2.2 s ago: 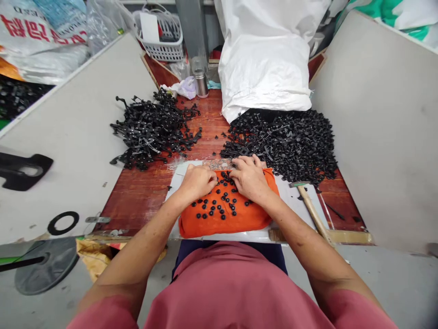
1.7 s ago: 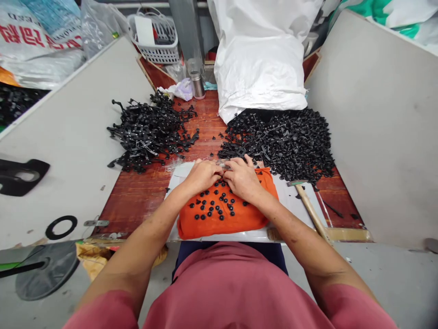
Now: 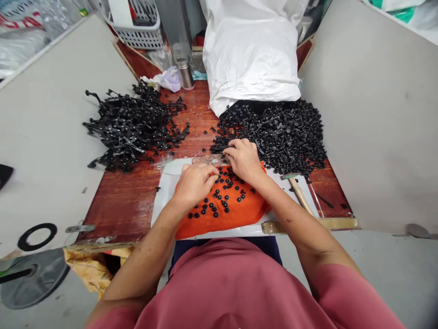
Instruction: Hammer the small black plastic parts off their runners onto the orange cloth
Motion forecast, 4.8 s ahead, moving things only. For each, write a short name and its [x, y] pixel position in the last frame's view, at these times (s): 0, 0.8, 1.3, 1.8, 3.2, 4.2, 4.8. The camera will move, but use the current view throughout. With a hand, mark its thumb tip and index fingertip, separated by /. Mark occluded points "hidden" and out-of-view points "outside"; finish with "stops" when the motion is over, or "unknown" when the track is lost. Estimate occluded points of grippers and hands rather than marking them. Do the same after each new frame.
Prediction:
left hand: [216, 175]/[218, 177] [220, 200]/[222, 201] [218, 211]/[216, 214] [238, 200]/[237, 199] [237, 173]/[235, 178] [233, 162]/[233, 164] [228, 159]/[231, 162]
right hand: [229, 158]/[224, 158] [242, 182]/[238, 182] [246, 197]/[243, 196] [250, 194]/[246, 193] [255, 185]/[251, 184] [250, 165]/[249, 167] [244, 162]/[243, 164]

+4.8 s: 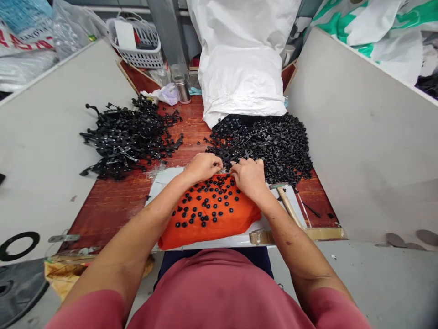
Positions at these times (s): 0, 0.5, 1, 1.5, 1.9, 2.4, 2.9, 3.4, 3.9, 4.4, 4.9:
left hand: [219, 169]/[222, 171] [217, 173]/[216, 177] [216, 174]/[215, 177] [210, 175]/[212, 178] [214, 180]/[212, 182] [218, 180]/[218, 182] [213, 182]/[215, 184] [191, 204]/[193, 205] [200, 203]/[201, 204] [197, 205]/[197, 201] [167, 212]/[169, 210]
right hand: [234, 171]/[233, 174] [227, 173]/[228, 176] [222, 182]/[223, 185] [222, 181]/[224, 187] [231, 171]/[229, 173] [224, 174]/[226, 177] [230, 186]/[229, 188] [227, 191]/[227, 196] [260, 197]/[255, 197] [250, 180]/[249, 181] [246, 203]/[244, 206]

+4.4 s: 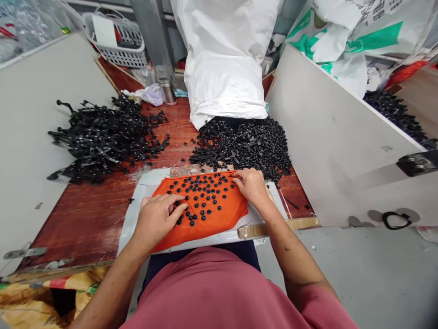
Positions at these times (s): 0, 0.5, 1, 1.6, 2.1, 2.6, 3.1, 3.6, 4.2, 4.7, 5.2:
left hand: [184, 205]/[184, 202] [153, 214]/[155, 213] [148, 218]/[150, 215] [148, 218]/[151, 215] [148, 218]/[150, 215] [148, 218]/[150, 215] [148, 218]/[151, 215] [148, 218]/[151, 215] [141, 207]/[146, 203] [167, 177]/[168, 181] [187, 196]/[184, 195]
right hand: [236, 179]/[235, 180] [233, 200]/[231, 203] [220, 176]/[219, 180] [228, 207]/[226, 213] [241, 180]/[237, 179] [237, 188]/[233, 189] [236, 183]/[233, 187] [233, 185]/[231, 187] [230, 192]/[225, 188] [234, 170]/[234, 173] [242, 188]/[243, 185]

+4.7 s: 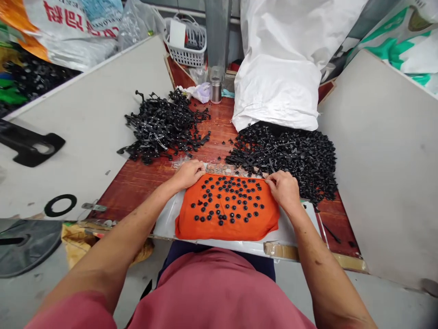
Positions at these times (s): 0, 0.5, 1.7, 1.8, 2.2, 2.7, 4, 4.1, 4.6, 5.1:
short black plastic runner piece: hidden hidden hidden hidden [289, 146] hidden [213, 313] [213, 315] [180, 250] [178, 228]
left hand: [203, 171]/[203, 175] [220, 194]/[217, 192] [185, 187]/[184, 184] [185, 187]/[184, 185] [187, 187]/[188, 189] [187, 188]/[189, 189] [219, 295]/[220, 302] [218, 299]/[218, 302] [179, 260]/[180, 259] [172, 233]/[177, 241]
right hand: [269, 179]/[268, 183] [275, 201]/[276, 198] unknown

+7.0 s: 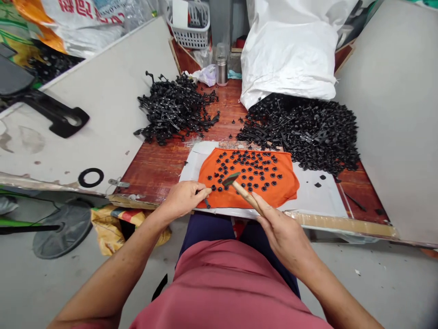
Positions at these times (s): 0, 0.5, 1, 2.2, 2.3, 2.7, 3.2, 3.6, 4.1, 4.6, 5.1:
wooden-handled hammer: [252, 200] [235, 199] [236, 195] [243, 217] [242, 216] [243, 215] [243, 215] [243, 214] [242, 215] [243, 215] [247, 199]
short black plastic runner piece: [207, 198] [206, 199] hidden [201, 176] [200, 180] [204, 175] stops
right hand: [261, 219]/[252, 194] [248, 213]/[239, 190] [247, 211]/[237, 189] [253, 231]/[243, 207] [252, 231]/[241, 207] [252, 229]/[242, 207] [251, 229]/[242, 208] [252, 229]/[242, 208] [251, 229]/[243, 208] [251, 228]/[243, 208] [256, 214]/[245, 191]

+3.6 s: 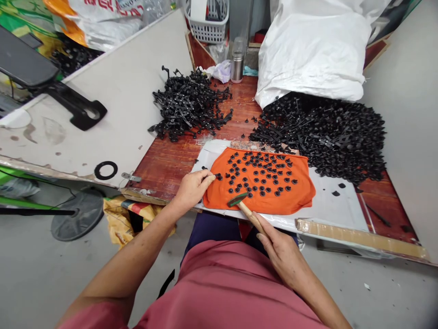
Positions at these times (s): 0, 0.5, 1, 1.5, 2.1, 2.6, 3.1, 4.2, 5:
wooden-handled hammer: [253, 218] [253, 219] [253, 219] [261, 204] [247, 183] [241, 188] [266, 218] [265, 219] [254, 206]
short black plastic runner piece: [217, 176] [216, 177] [218, 177] [217, 177] [217, 178] [216, 179] [227, 189] stops
left hand: [213, 177]/[214, 183] [215, 177]/[215, 182] [215, 177]/[215, 183] [214, 178]/[216, 182] [214, 178]/[216, 181] [214, 178]/[214, 184] [223, 190]/[221, 196] [225, 192]/[223, 195] [221, 191]/[220, 193]
right hand: [262, 234]/[252, 212] [261, 234]/[253, 212] [261, 234]/[254, 212] [269, 220]/[258, 195] [253, 198]/[244, 176] [253, 200]/[246, 177] [271, 235]/[266, 210] [274, 236]/[266, 211] [266, 222]/[257, 199]

